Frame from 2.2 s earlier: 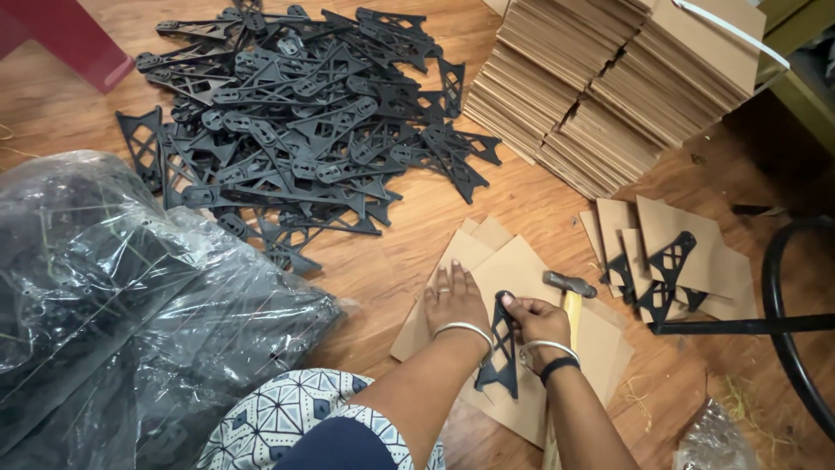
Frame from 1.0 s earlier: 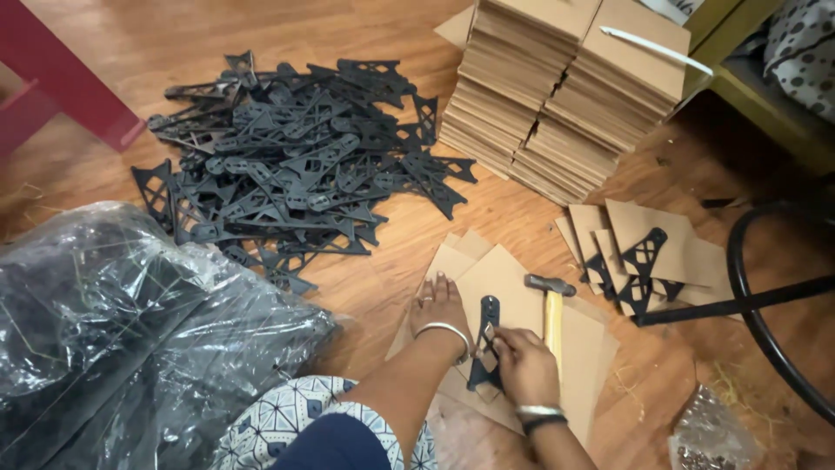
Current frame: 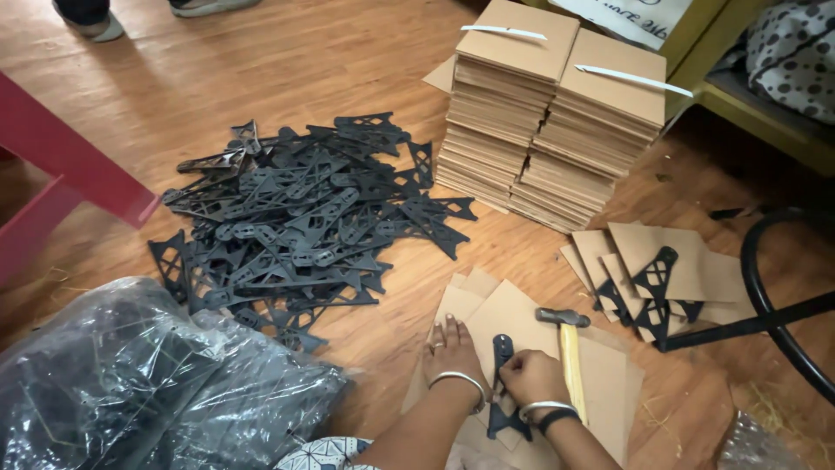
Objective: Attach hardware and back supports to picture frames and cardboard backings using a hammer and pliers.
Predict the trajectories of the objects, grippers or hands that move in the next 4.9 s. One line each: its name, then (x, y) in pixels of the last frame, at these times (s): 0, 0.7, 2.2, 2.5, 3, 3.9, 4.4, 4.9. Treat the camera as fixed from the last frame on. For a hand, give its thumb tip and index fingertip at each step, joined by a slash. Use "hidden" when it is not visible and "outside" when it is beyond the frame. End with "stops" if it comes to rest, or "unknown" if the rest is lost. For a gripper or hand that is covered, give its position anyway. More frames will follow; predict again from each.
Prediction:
wooden-handled hammer: (571, 369) (571, 369) (571, 369) (571, 369) (573, 402) (548, 394) (595, 356) (665, 358)
right hand: (503, 370)/(509, 372) (529, 361)/(525, 359) (504, 343)/(508, 343) (508, 343)/(512, 341) (571, 447)/(582, 447) (572, 455)/(590, 432) (592, 434)/(614, 421) (623, 438)/(641, 432)

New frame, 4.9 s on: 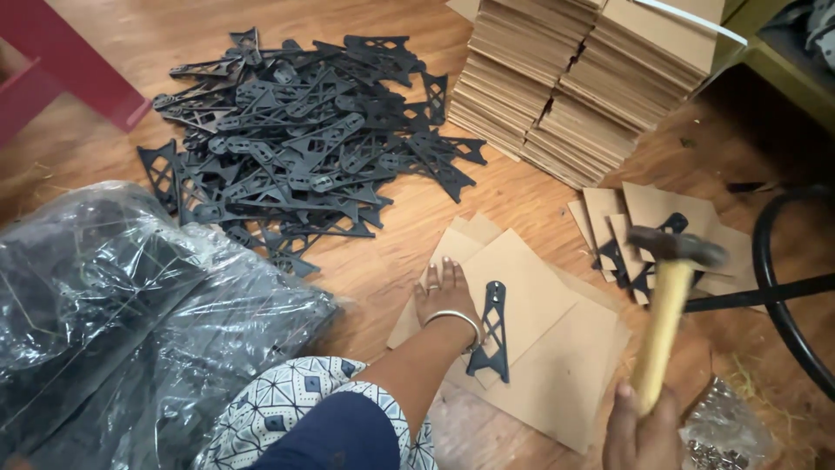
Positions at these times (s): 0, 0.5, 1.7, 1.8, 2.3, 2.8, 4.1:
wooden-handled hammer: (665, 317) (642, 352) (616, 346) (610, 348) (573, 365) (559, 358) (571, 349)
brown cardboard backing sheet: (505, 305) (505, 305) (516, 248) (508, 289) (498, 308) (501, 309) (506, 302)
left hand: (482, 342)/(451, 260) (477, 339)/(450, 260) (506, 294)/(514, 271) (488, 306)/(487, 280) (498, 361)/(479, 278) (501, 361)/(482, 280) (506, 361)/(484, 278)
right hand: (609, 390)/(627, 386) (583, 407)/(612, 396) (562, 363)/(567, 377) (569, 365)/(572, 378) (570, 429)/(588, 416) (558, 423)/(580, 414) (569, 386)/(566, 404)

